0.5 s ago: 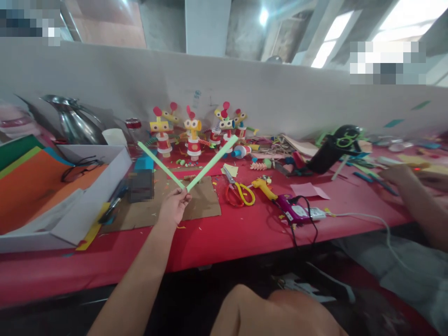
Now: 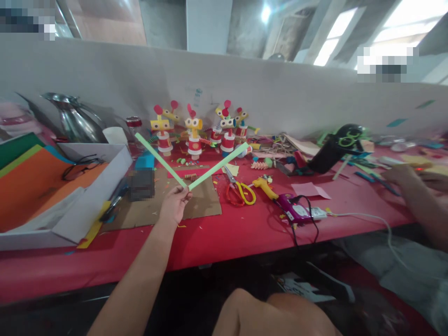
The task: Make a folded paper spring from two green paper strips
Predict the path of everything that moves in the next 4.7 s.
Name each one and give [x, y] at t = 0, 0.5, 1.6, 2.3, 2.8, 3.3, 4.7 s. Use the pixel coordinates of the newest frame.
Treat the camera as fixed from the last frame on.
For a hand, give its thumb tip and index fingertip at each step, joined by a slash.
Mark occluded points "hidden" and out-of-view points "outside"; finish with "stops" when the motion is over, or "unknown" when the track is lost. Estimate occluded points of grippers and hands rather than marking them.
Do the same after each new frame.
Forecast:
joined green paper strips: [188, 189] [189, 188] [196, 190] [199, 191] stops
left hand: [190, 187]/[184, 190] [191, 188]/[187, 191] [195, 187]/[194, 189] [199, 192]/[195, 189] [198, 192]/[194, 188] [198, 191]/[195, 188] [200, 192]/[198, 189]

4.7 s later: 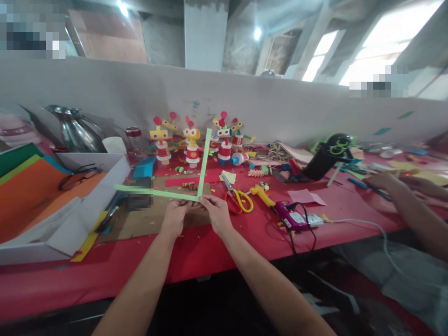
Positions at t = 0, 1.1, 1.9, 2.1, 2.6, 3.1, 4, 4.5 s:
right hand: [201, 198]/[197, 197] [201, 200]/[199, 200] [195, 204]/[194, 198] [201, 198]/[198, 198] [199, 198]/[196, 202] [198, 203]/[196, 203] [198, 202]/[197, 204] [197, 204]/[195, 208]

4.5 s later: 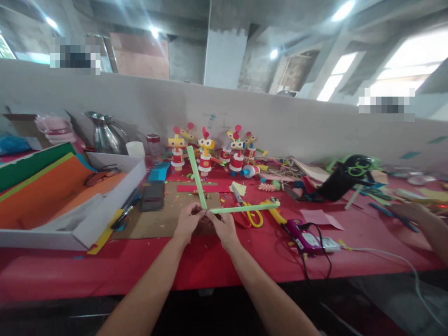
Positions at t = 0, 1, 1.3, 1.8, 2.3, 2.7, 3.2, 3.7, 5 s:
right hand: [208, 212]/[205, 216] [210, 211]/[208, 216] [210, 210]/[209, 214] [211, 208]/[210, 215] [218, 204]/[211, 209] [212, 210]/[210, 210] [211, 211]/[208, 210] unknown

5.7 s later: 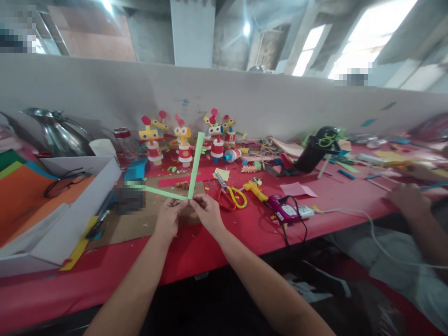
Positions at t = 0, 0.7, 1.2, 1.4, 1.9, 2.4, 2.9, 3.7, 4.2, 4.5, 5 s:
left hand: [190, 202]/[184, 197] [189, 200]/[186, 199] [192, 200]/[187, 199] [191, 198]/[188, 199] [194, 203]/[192, 199] [193, 201]/[194, 201] [193, 201]/[192, 202] [191, 202]/[188, 201] [192, 202]/[188, 198] stops

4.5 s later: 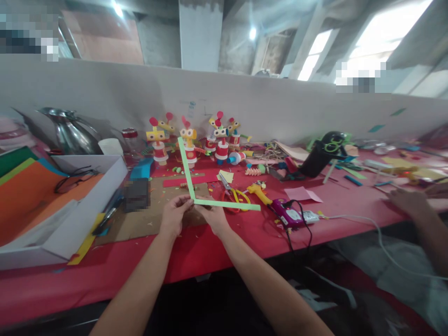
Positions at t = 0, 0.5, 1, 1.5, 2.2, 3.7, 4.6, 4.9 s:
right hand: [194, 204]/[193, 198] [198, 200]/[196, 199] [198, 198]/[197, 203] [199, 197]/[199, 204] [198, 201]/[199, 207] [199, 199]/[199, 205] [200, 199]/[198, 199] [197, 200]/[197, 199]

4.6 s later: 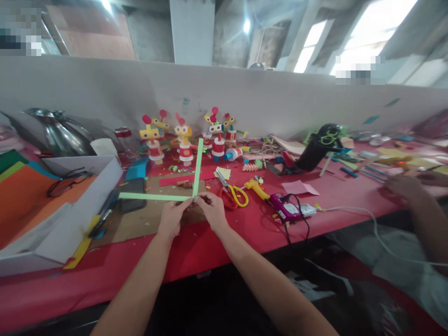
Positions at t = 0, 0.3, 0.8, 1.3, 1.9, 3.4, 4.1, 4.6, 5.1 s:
right hand: [196, 197]/[195, 197] [194, 198]/[193, 197] [195, 197]/[195, 198] [192, 200]/[191, 199] [194, 199]/[191, 198] [191, 204]/[190, 205] [194, 198]/[191, 198] [194, 197]/[193, 207] [198, 194]/[196, 202]

